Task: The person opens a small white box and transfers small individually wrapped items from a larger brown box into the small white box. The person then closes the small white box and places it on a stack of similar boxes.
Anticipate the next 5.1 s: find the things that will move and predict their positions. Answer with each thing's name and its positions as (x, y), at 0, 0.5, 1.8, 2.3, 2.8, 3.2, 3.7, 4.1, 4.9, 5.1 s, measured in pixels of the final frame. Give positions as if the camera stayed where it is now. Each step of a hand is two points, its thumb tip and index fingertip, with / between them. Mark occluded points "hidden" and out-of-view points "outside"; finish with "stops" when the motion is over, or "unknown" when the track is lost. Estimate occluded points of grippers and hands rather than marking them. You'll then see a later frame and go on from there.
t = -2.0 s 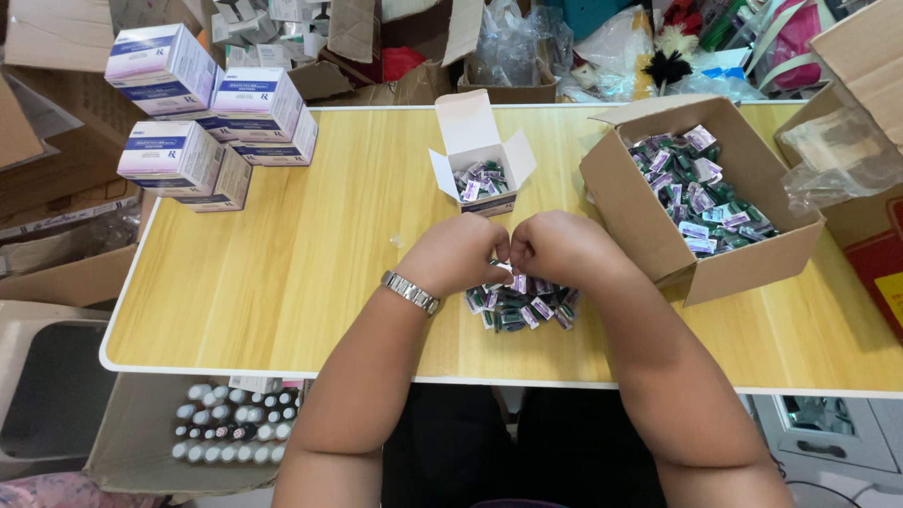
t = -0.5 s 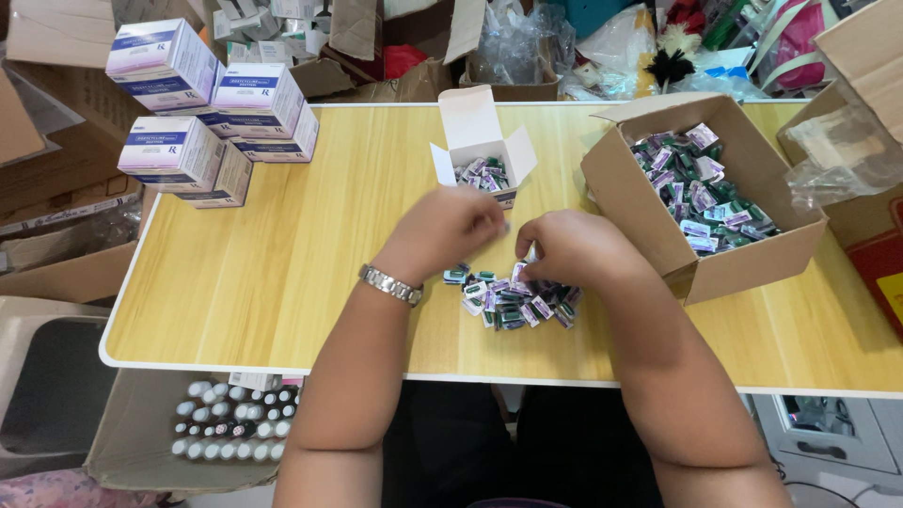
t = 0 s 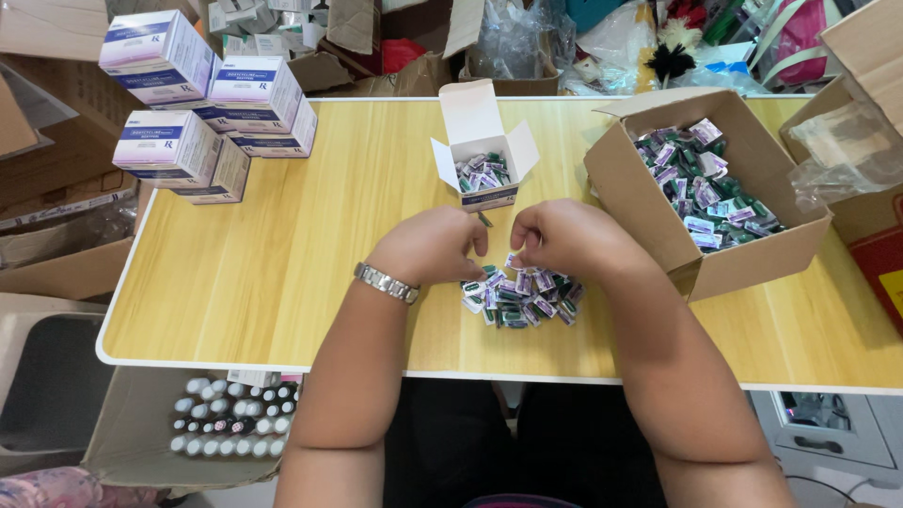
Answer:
left hand: (477, 280)/(476, 256) (476, 258)/(471, 256) (480, 232)/(478, 222) (483, 186)/(484, 164) (483, 239)/(478, 226) (472, 187)/(464, 181) (448, 245)/(444, 236) (450, 244)/(450, 245) (472, 273)/(451, 260) (475, 262)/(456, 257)
right hand: (519, 261)/(522, 249) (509, 226)/(521, 227) (504, 177)/(509, 150) (532, 268)/(536, 247) (496, 244)/(502, 230) (509, 244)/(514, 233) (508, 162)/(513, 153) (489, 166)/(496, 126) (511, 212)/(515, 201) (513, 193)/(521, 178)

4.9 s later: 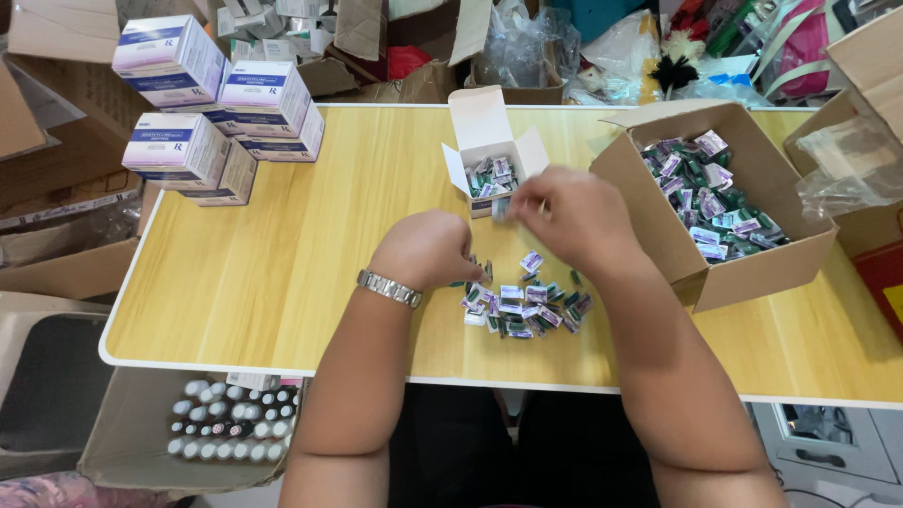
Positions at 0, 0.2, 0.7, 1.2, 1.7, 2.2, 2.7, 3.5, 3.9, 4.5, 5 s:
left hand: (476, 278)/(455, 265) (479, 267)/(460, 263) (481, 182)/(473, 172) (479, 226)/(467, 223) (483, 177)/(475, 179) (450, 289)/(455, 255) (474, 266)/(477, 255) (482, 196)/(476, 195) (465, 198)/(461, 185) (444, 185)/(427, 182) (459, 291)/(448, 272)
right hand: (516, 218)/(520, 208) (518, 199)/(526, 184) (534, 260)/(533, 255) (507, 228)/(518, 219) (492, 270)/(497, 262) (509, 232)/(511, 204) (526, 254)/(523, 252) (481, 263)/(485, 255) (517, 175)/(519, 148) (512, 218)/(509, 201) (502, 213)/(498, 211)

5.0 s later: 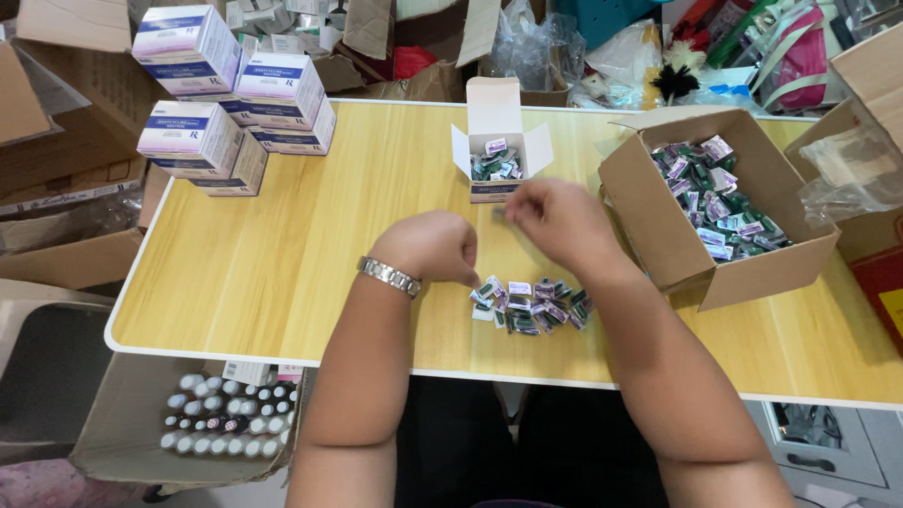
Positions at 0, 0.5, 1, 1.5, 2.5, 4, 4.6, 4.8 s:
left hand: (470, 286)/(459, 267) (497, 229)/(492, 217) (481, 283)/(485, 257) (485, 302)/(486, 281) (475, 160)/(465, 156) (425, 248)/(431, 244) (428, 230)/(424, 215) (431, 220)/(430, 216)
right hand: (514, 211)/(510, 209) (528, 263)/(533, 250) (520, 283)/(525, 267) (520, 296)/(519, 282) (527, 347)/(505, 249) (534, 218)/(534, 212) (523, 200)/(518, 196) (515, 176)/(515, 156)

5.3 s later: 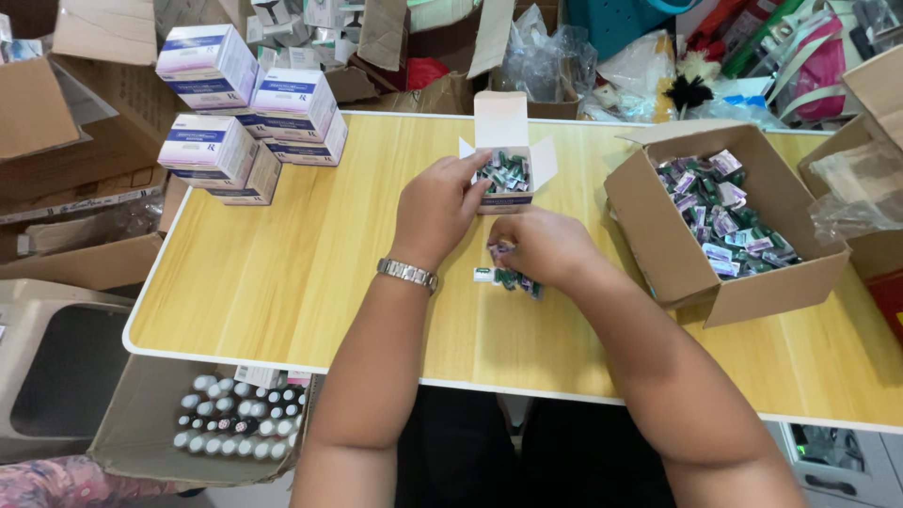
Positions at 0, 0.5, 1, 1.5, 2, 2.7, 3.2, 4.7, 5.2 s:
left hand: (488, 182)/(488, 164) (476, 265)/(473, 258) (498, 189)/(498, 179) (503, 266)/(508, 248) (504, 266)/(503, 254) (482, 286)/(476, 262) (489, 278)/(488, 262) (504, 280)/(499, 261) (501, 259)/(501, 253)
right hand: (500, 263)/(499, 242) (500, 252)/(502, 246) (545, 212)/(545, 203) (557, 228)/(556, 224) (539, 211)/(541, 207) (527, 195)/(534, 184) (558, 257)/(560, 247) (541, 250)/(536, 251) (550, 222)/(547, 197)

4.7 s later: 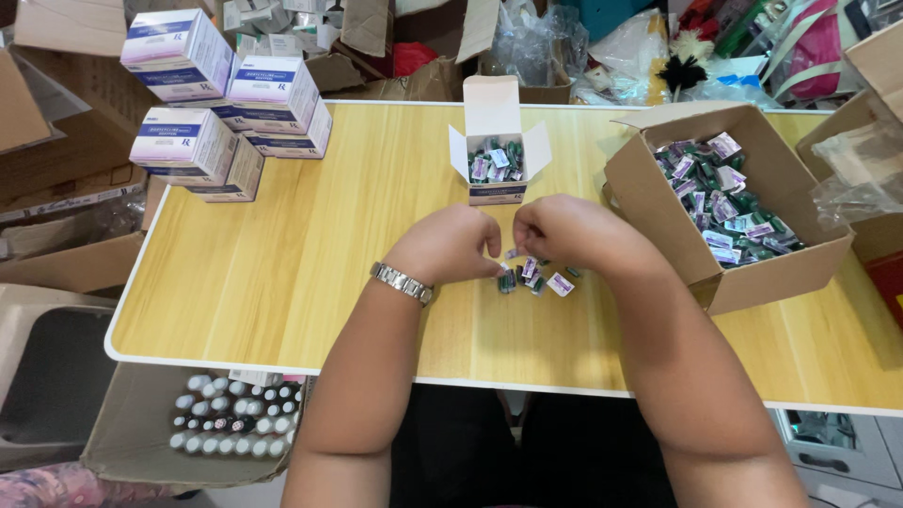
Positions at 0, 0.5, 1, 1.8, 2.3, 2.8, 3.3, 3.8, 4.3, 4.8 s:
white and green capsule packet: hidden hidden hidden hidden hidden hidden hidden hidden (539, 262) (492, 160)
left hand: (494, 275)/(489, 256) (491, 254)/(490, 248) (509, 261)/(493, 248) (497, 255)/(490, 243) (501, 268)/(497, 260) (479, 233)/(477, 230) (521, 284)/(510, 269) (495, 211)/(491, 203) (534, 271)/(523, 254) (488, 173)/(480, 160)
right hand: (531, 243)/(526, 244) (539, 215)/(535, 189) (540, 204)/(544, 193) (533, 269)/(538, 257) (535, 212)/(544, 192) (517, 248)/(515, 248) (542, 231)/(543, 206) (536, 279)/(536, 268) (544, 191)/(547, 172) (554, 278)/(548, 263)

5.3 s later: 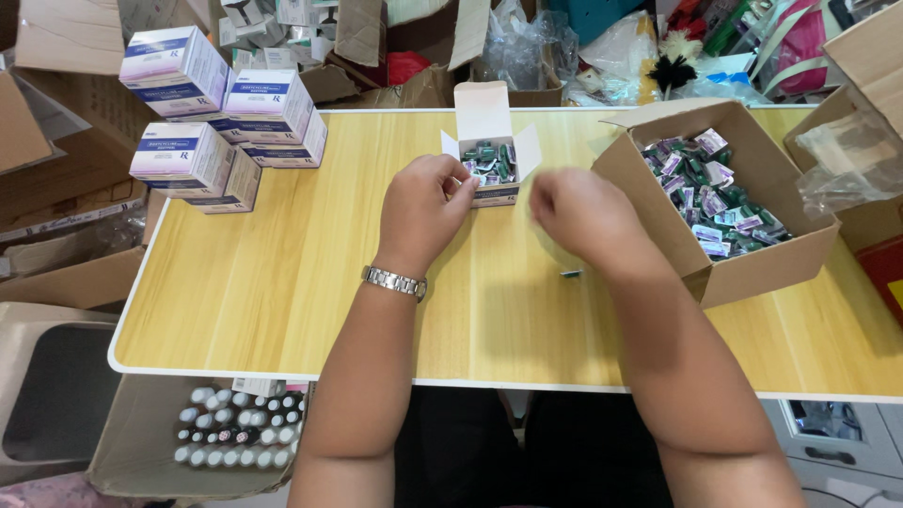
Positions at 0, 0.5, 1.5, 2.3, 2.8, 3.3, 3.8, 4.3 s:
handful of capsule packets: hidden hidden hidden (522, 222) (504, 222) (472, 205) (467, 202) (468, 199)
left hand: (475, 182)/(464, 184) (463, 172)/(451, 175) (495, 198)/(498, 193) (489, 170)/(548, 201) (497, 191)/(526, 208) (469, 181)/(496, 182) (458, 173)/(484, 172) (456, 171)/(487, 167)
right hand: (534, 211)/(539, 201) (539, 206)/(540, 196) (682, 225)/(666, 174) (519, 218)/(520, 212) (498, 152)/(505, 141) (489, 160)/(488, 151) (478, 179)/(479, 170) (485, 185)/(490, 172)

